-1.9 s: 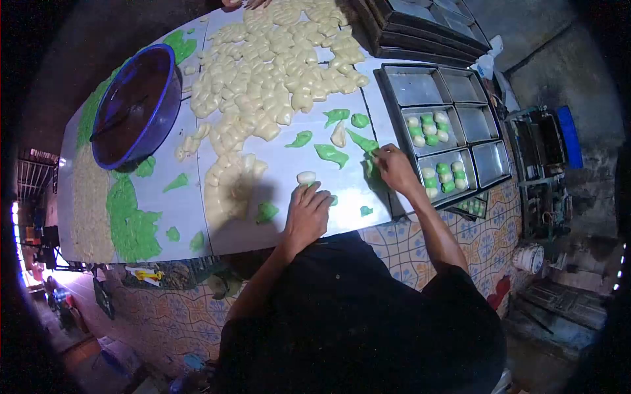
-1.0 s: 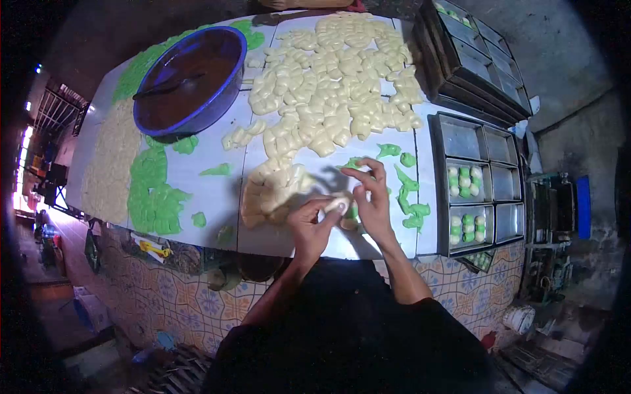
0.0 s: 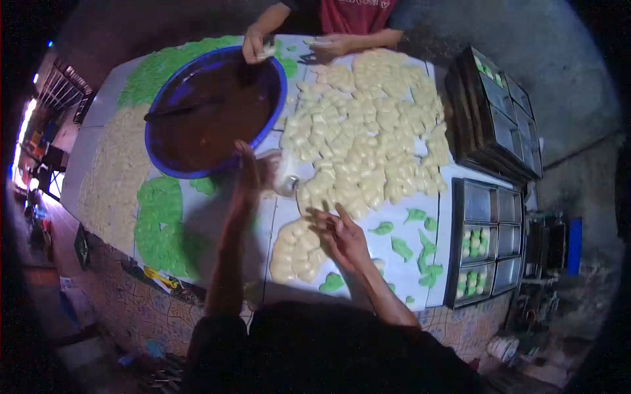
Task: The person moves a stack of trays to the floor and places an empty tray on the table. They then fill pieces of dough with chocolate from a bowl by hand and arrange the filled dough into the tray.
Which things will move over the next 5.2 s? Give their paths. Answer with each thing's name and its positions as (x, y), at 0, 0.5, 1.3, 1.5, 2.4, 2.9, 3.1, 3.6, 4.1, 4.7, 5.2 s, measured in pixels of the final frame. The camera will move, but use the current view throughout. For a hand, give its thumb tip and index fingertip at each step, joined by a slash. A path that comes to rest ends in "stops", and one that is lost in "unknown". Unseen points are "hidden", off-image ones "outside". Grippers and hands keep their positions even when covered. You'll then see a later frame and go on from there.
cream dough piece: (287, 177) (364, 268) (389, 275) stops
green dough piece: (401, 248) (401, 248) (401, 248) (401, 248) (409, 255) (361, 277) (344, 258) (317, 211) (314, 242) (234, 152) (304, 217)
left hand: (242, 138)/(283, 156) (363, 275)/(364, 265) (378, 301)/(368, 281) (342, 303)/(343, 296) (374, 305)/(374, 289) (357, 282)/(354, 274) (313, 260)/(332, 252) (306, 208)/(316, 193) (297, 239)/(298, 229) (243, 111)/(244, 142) (281, 209)/(297, 199)
right hand: (340, 220)/(335, 202) (373, 278)/(374, 265) (395, 284)/(389, 276) (401, 281)/(395, 271) (410, 266)/(408, 255) (369, 275)/(363, 259) (340, 272)/(334, 239) (329, 213)/(322, 200) (310, 243)/(303, 221) (311, 222)/(322, 186) (317, 225)/(314, 216)

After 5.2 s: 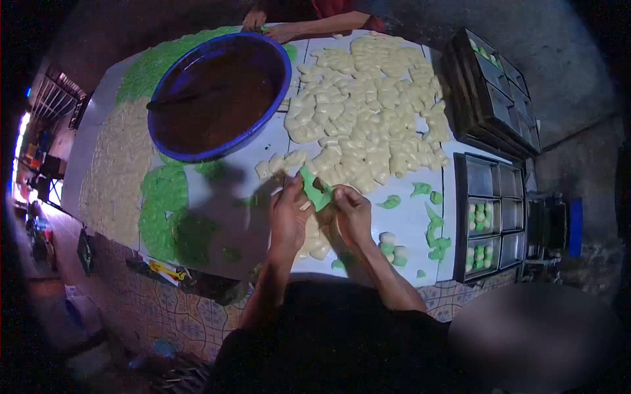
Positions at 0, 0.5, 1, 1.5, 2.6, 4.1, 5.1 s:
cream dough piece: (400, 251) (400, 251) (400, 251) (401, 256) (487, 181) (483, 187) (483, 187)
green dough piece: (315, 189) (357, 247) (384, 280) (405, 251) (489, 175) (483, 180) (483, 180)
cluster of cream and green buns: (387, 248) (387, 248) (387, 248) (391, 250) (476, 179) stops
strip of cream dough pieces: (280, 164) (280, 164) (280, 164) (280, 164) (280, 164) (280, 164) (283, 190)
left hand: (295, 178)/(309, 170) (360, 244)/(359, 241) (384, 275)/(386, 242) (396, 253)/(403, 227) (486, 183)/(493, 170) (317, 285)/(316, 279) (267, 232)/(267, 220)
right hand: (330, 194)/(326, 187) (364, 244)/(363, 235) (390, 272)/(387, 253) (405, 262)/(406, 242) (482, 188)/(485, 162) (364, 275)/(356, 260) (290, 207)/(290, 198)

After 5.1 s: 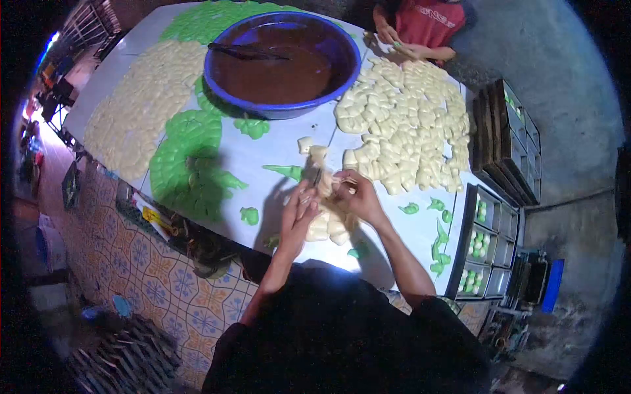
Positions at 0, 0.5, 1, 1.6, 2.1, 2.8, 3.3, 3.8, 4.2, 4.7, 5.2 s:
strip of cream dough pieces: (320, 169) (330, 189) stops
cream dough piece: hidden (337, 225) (312, 234) (357, 219) (330, 84) (367, 176) (391, 242) (398, 253) stops
green dough piece: (421, 282) (421, 282) (421, 282) (421, 282) (421, 282) (421, 282) (421, 282) (421, 282) (422, 280) (430, 269) (380, 255)
left hand: (313, 198)/(312, 188) (334, 213)/(333, 199) (305, 223)/(314, 216) (356, 215)/(355, 213) (324, 61)/(333, 71) (368, 160)/(366, 155) (402, 239)/(401, 240) (400, 243)/(393, 219) (375, 236)/(376, 231) (387, 242)/(389, 237) (394, 240)/(401, 233)
right hand: (335, 182)/(336, 174) (348, 220)/(347, 207) (424, 245)/(431, 232) (374, 205)/(367, 196) (402, 161)/(390, 142) (383, 178)/(375, 177) (406, 246)/(403, 238) (404, 260)/(408, 243) (426, 281)/(430, 275) (435, 268)/(438, 266) (401, 254)/(403, 242)

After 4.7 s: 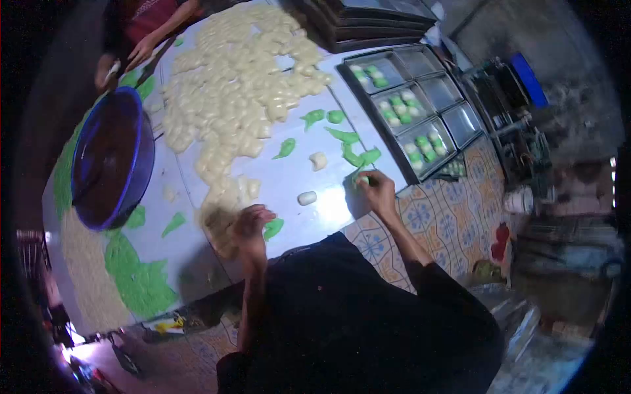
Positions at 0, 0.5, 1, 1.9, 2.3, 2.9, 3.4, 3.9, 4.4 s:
green dough piece: (361, 179) (275, 225) (246, 238) (224, 210) (210, 211) (134, 166) (201, 179) (276, 216) (301, 188)
left hand: (265, 213)/(265, 206) (265, 208)/(271, 193) (230, 214)/(227, 199) (215, 220)/(212, 207) (181, 224)/(189, 205) (114, 133)/(132, 153) (192, 185)/(192, 173) (264, 208)/(261, 208) (260, 220)/(255, 212)
right hand: (358, 179)/(363, 172) (278, 217)/(270, 205) (279, 151)/(279, 137) (220, 216)/(206, 201) (192, 238)/(180, 211) (191, 171)/(192, 147) (204, 179)/(198, 171) (271, 211)/(262, 199) (306, 184)/(296, 176)

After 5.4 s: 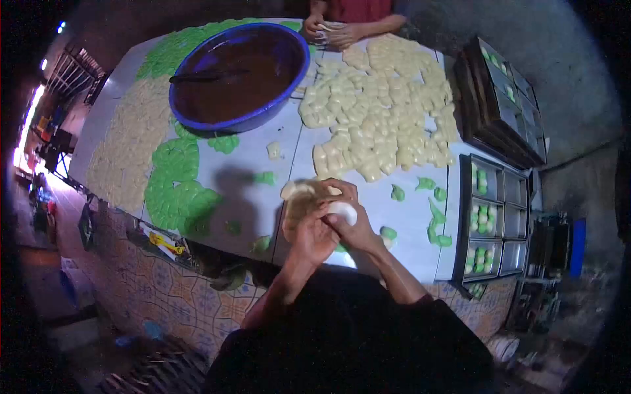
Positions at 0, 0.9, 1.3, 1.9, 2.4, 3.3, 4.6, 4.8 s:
cream dough piece: (386, 242) hidden hidden hidden (378, 242) (494, 183) (494, 192) (494, 192)
green dough piece: (388, 233) (388, 233) (388, 233) (388, 233) (384, 233) (496, 178) (494, 184) (494, 184)
cream dough piece: (341, 212) (327, 163) (353, 207) (381, 261) (387, 224) (499, 173) (494, 176) (494, 176)
green dough piece: (397, 193) (397, 193) (397, 193) (397, 193) (397, 193) (397, 193) (348, 217) (339, 219)
left hand: (320, 204)/(331, 191) (292, 120)/(328, 140) (347, 211)/(348, 198) (380, 258)/(383, 232) (356, 238)/(357, 234) (414, 229)/(412, 227) (354, 221)/(353, 217) (319, 214)/(326, 203)
right hand: (325, 218)/(321, 198) (337, 163)/(326, 160) (365, 205)/(365, 196) (386, 257)/(379, 241) (396, 227)/(393, 218) (501, 169)/(496, 170) (361, 205)/(354, 200) (322, 224)/(316, 206)

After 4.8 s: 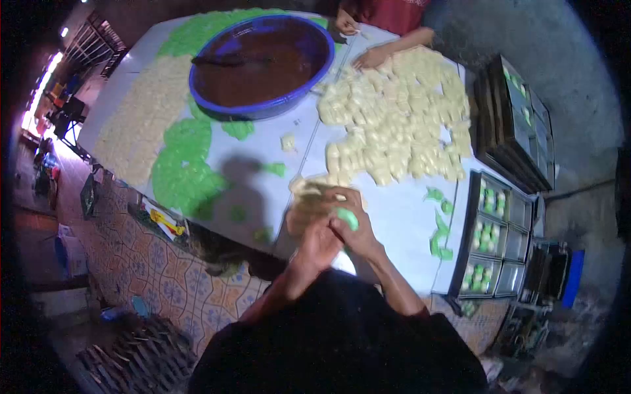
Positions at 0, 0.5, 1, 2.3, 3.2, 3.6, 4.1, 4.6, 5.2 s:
green dough piece: (346, 218) (339, 193) (332, 169) (387, 212) hidden hidden hidden hidden (396, 243)
cream dough piece: hidden hidden hidden (357, 198) (353, 206) (326, 99) (297, 90) (350, 205) (370, 258)
left hand: (328, 210)/(336, 200) (290, 72)/(274, 76) (307, 134)/(333, 146) (281, 213)/(283, 208) (354, 206)/(354, 195) (311, 88)/(322, 83) (292, 59)/(297, 79) (352, 210)/(353, 188) (376, 252)/(375, 232)
right hand: (329, 220)/(325, 202) (351, 167)/(352, 145) (346, 172)/(332, 169) (376, 207)/(378, 190) (349, 195)/(342, 177) (384, 143)/(354, 122) (350, 152)/(357, 136) (361, 211)/(357, 201) (376, 258)/(373, 236)

